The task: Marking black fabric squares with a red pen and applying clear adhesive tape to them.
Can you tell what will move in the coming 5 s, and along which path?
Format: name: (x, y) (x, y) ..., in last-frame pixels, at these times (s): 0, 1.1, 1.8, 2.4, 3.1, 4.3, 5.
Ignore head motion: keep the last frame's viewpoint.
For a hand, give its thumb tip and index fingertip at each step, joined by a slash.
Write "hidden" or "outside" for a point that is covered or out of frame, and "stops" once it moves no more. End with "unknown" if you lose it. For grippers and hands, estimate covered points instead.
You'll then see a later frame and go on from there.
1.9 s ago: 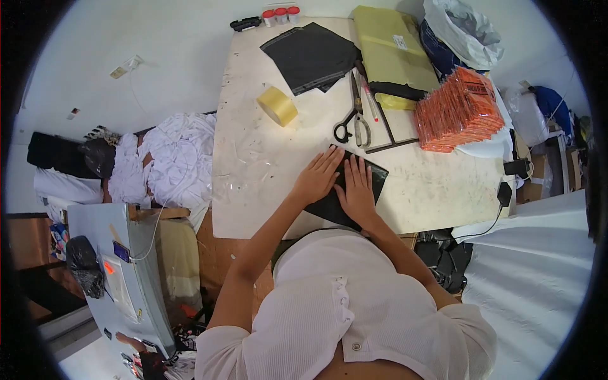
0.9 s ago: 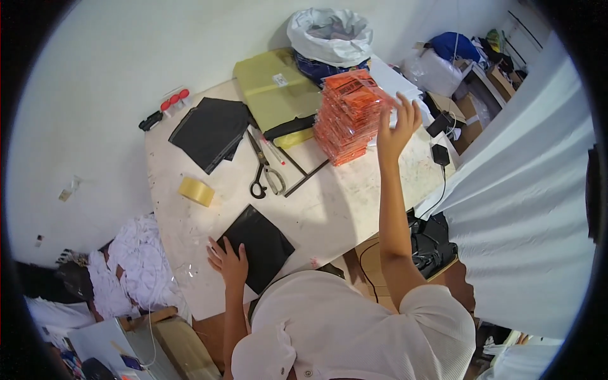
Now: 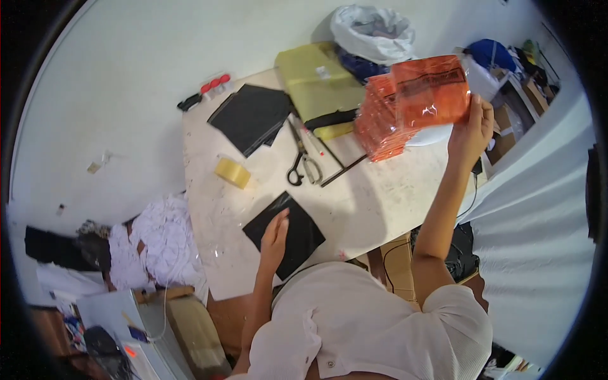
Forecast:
black plastic mailer bag: (285, 235) (281, 227) (281, 227) (276, 224) (292, 217) (287, 210) (303, 204)
orange plastic packet: (430, 91) (358, 195) (359, 194) (359, 194) (359, 194) (325, 214) hidden
left hand: (285, 223)/(284, 210) (318, 250)/(317, 225) (312, 243)/(313, 227) (299, 229)/(294, 229) (293, 229)/(292, 222) (280, 198)/(275, 197) (243, 206)/(223, 188)
right hand: (479, 99)/(473, 99) (372, 170)/(380, 161) (318, 227)/(323, 231) (310, 214)/(319, 229) (326, 205)/(326, 204) (347, 207)/(338, 201) (318, 202)/(308, 195)

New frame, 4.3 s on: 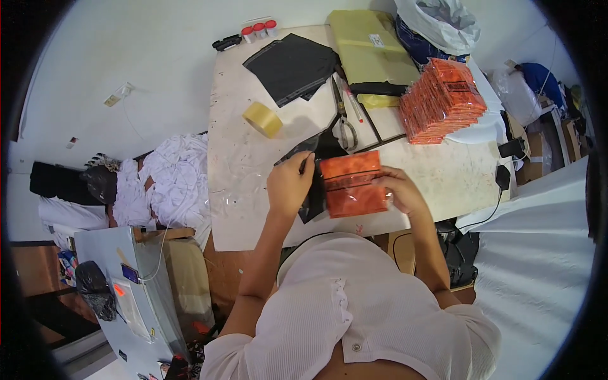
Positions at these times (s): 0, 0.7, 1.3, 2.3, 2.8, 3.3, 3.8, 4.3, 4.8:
black plastic mailer bag: (316, 171) (335, 168) (326, 183) (318, 168) (304, 156) (313, 176) (314, 192) (322, 193) (330, 197)
left hand: (312, 157)/(306, 154) (276, 157)/(256, 133) (267, 154)/(289, 135) (267, 176)/(291, 160) (253, 178)/(271, 153) (268, 181)/(292, 171) (272, 184)/(295, 177) (287, 180)/(307, 181) (299, 189)/(306, 192)
right hand: (377, 183)/(370, 173) (351, 170)/(342, 160) (353, 159)/(340, 156) (397, 145)/(375, 137) (351, 155)/(333, 145) (328, 152)/(322, 158) (353, 162)/(351, 134) (337, 176)/(330, 168) (345, 177)/(340, 172)

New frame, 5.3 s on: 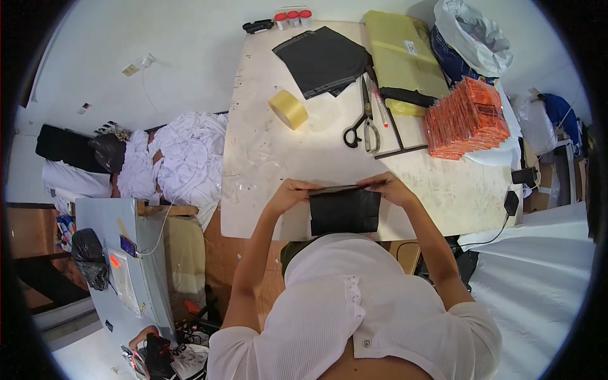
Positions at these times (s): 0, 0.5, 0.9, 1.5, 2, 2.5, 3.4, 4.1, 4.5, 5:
black plastic mailer bag: (345, 210) (340, 213) (341, 213) (341, 212) (340, 210) (339, 209) (339, 201) stops
left hand: (311, 192)/(319, 187) (301, 197)/(311, 197) (304, 199)/(308, 199) (313, 192)/(310, 189) (310, 193)/(312, 189) (307, 190)/(308, 185) (306, 185)/(306, 181) (305, 183)/(308, 180) (305, 183)/(307, 177) (328, 191)/(326, 175)
right hand: (367, 191)/(358, 183) (370, 200)/(356, 196) (379, 201)/(358, 197) (376, 201)/(358, 198) (382, 201)/(366, 197) (379, 206)/(363, 198) (376, 177)/(369, 173) (368, 179)/(366, 171) (365, 186)/(366, 175) (364, 188)/(368, 175)

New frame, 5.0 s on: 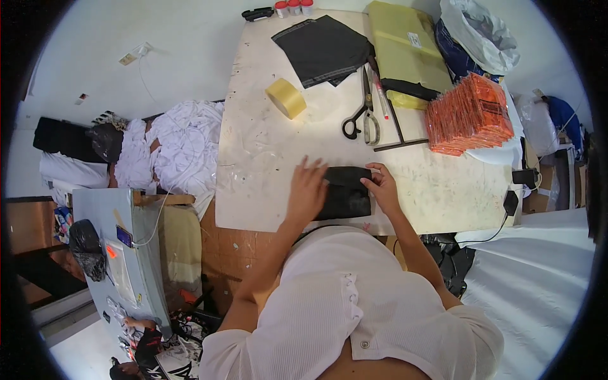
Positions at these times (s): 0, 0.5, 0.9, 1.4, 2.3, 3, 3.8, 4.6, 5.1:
black plastic mailer bag: (338, 193) (336, 192) (337, 193) (331, 181) (331, 182) (331, 180) (338, 176) stops
left hand: (325, 182)/(323, 166) (344, 217)/(343, 184) (340, 215)/(344, 184) (317, 183)/(318, 167) (335, 192)/(332, 170) stops
right hand: (363, 181)/(367, 167) (364, 179)/(368, 166) (364, 176)/(370, 159) (335, 199)/(342, 170) (341, 194)/(344, 171) (344, 179)/(341, 173) (334, 186)/(335, 165) (385, 154)/(393, 139) (388, 143)/(391, 134)

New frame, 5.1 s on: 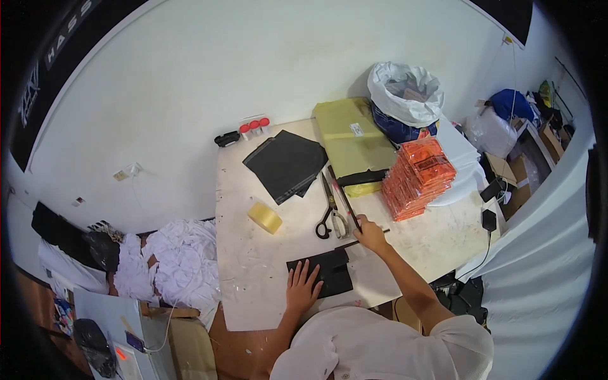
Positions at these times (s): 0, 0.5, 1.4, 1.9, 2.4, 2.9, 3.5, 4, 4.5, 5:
T-shaped dark metal tool: (348, 206) (322, 207) (305, 213) stops
roll of clear yellowish tape: (265, 218) (265, 218) (265, 218) (278, 205) (345, 190) (413, 187) (422, 220) (415, 213) (423, 219) (424, 222)
left hand: (321, 282)/(318, 266) (319, 270)/(318, 255) (320, 271)/(320, 258) (315, 273)/(311, 257) (352, 229)/(343, 216) (399, 228)/(395, 197) (401, 255)/(398, 214) (397, 254)/(393, 230) (398, 256)/(386, 235) (407, 262)/(403, 234)
right hand: (359, 229)/(360, 220) (323, 228)/(325, 210) (304, 230)/(311, 221) (284, 223)/(285, 210) (335, 226)/(349, 205) (373, 226)/(399, 204) (392, 212)/(401, 209) (393, 257)/(399, 229) (391, 235)/(391, 228) (406, 206)/(408, 188)

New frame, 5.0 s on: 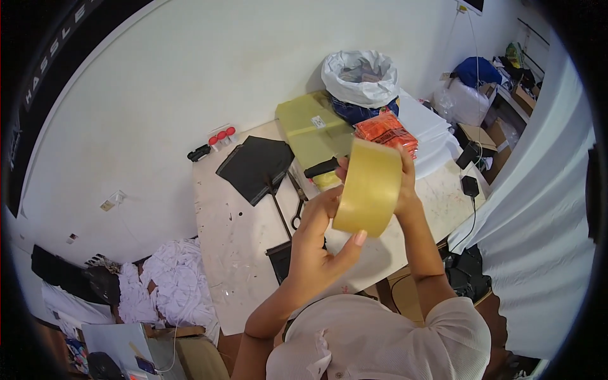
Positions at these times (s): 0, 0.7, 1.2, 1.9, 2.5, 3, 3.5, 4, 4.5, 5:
roll of clear yellowish tape: (368, 188) (346, 179) (334, 193) (337, 193) (344, 189) (342, 190) (349, 191) (335, 213) (330, 221) (326, 230)
left hand: (359, 231)/(349, 205) (335, 213)/(328, 193) (327, 219)/(315, 186) (321, 207)/(322, 183) (327, 200)/(330, 180) (324, 199)/(328, 181) (313, 197)/(310, 178) (315, 231)/(319, 220) (314, 234)/(309, 224) (281, 219)/(276, 202)
right hand: (358, 180)/(356, 163) (345, 220)/(340, 196) (339, 237)/(335, 190) (335, 235)/(333, 192) (342, 227)/(341, 189) (338, 229)/(336, 190) (349, 228)/(345, 190) (341, 250)/(331, 215) (335, 253)/(324, 217) (334, 260)/(322, 228)

